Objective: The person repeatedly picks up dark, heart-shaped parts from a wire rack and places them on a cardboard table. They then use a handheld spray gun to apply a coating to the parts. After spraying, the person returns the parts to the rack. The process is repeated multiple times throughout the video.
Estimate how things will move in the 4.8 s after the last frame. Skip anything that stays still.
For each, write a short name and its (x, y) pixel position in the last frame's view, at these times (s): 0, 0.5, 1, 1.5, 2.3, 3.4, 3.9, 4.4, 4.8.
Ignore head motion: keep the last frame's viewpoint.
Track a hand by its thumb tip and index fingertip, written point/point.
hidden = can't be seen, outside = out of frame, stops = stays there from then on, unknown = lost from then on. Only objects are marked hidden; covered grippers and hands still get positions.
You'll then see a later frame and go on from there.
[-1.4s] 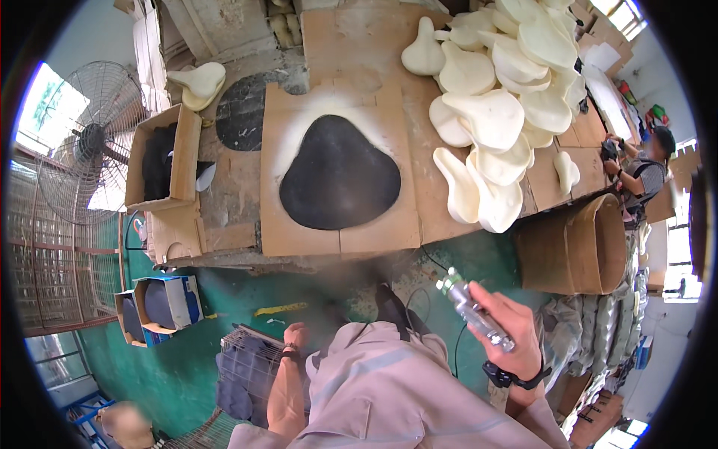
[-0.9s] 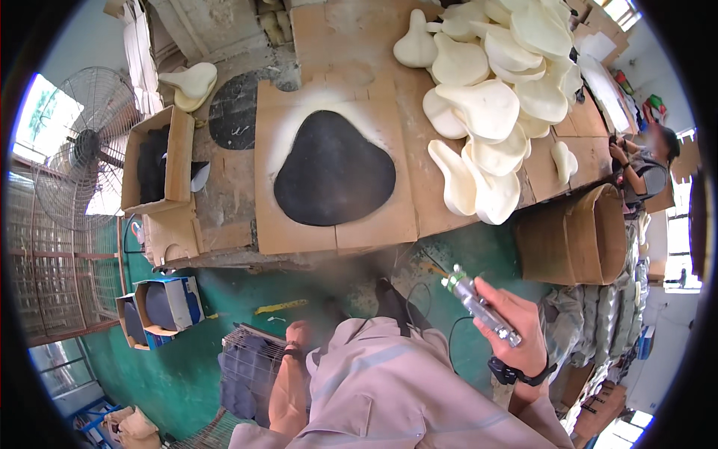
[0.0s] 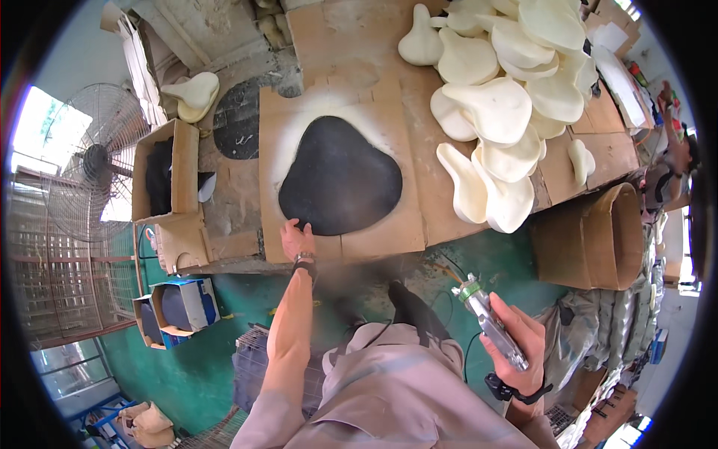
silver spray gun: (489, 322) (497, 285) (499, 278) (470, 267) (385, 414) (358, 410) (414, 325) (480, 289) (455, 306)
dark heart-shaped saddle cover: (340, 181) (342, 177) (340, 176) (223, 113) (340, 443) (376, 416) hidden hidden hidden
left hand: (307, 227)/(297, 223) (296, 220)/(291, 220) (308, 208)/(308, 209) (195, 181)/(192, 159) (352, 445)/(346, 440) (368, 382)/(370, 380) (332, 357)/(331, 353) (321, 337)/(319, 333) (307, 339)/(311, 337)
right hand: (485, 339)/(491, 297) (503, 317)/(498, 259) (504, 294)/(501, 250) (481, 285)/(466, 243) (397, 420)/(367, 406) (367, 416)/(346, 402) (428, 340)/(418, 312) (478, 304)/(475, 264) (467, 321)/(449, 283)

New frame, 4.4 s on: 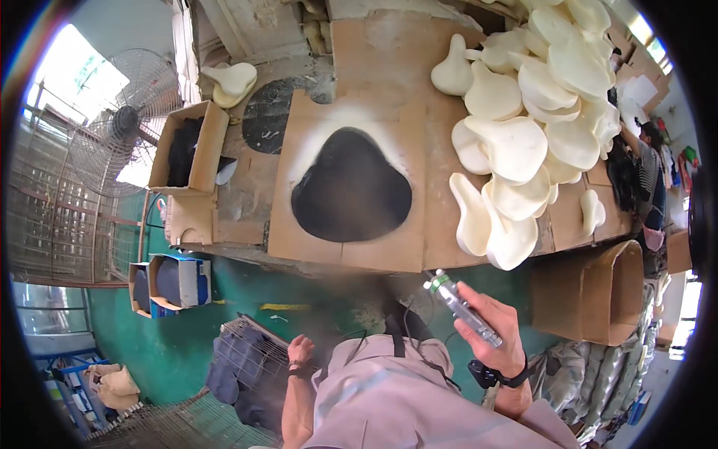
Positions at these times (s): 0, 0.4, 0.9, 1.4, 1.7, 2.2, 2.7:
silver spray gun: (463, 310) (437, 322) (481, 325) (469, 297) (460, 311) (448, 339) (468, 336)
left hand: (305, 338)/(304, 334) (291, 337)/(296, 336) (296, 323)/(297, 319) (296, 327)/(295, 324) (294, 336)/(297, 332) (297, 319)/(297, 317) (295, 315)/(297, 311)
right hand: (459, 325)/(463, 285) (446, 341)/(435, 298) (474, 339)/(483, 304) (459, 308)/(470, 271) (454, 326)/(460, 286) (448, 350)/(450, 311) (465, 349)/(472, 308)

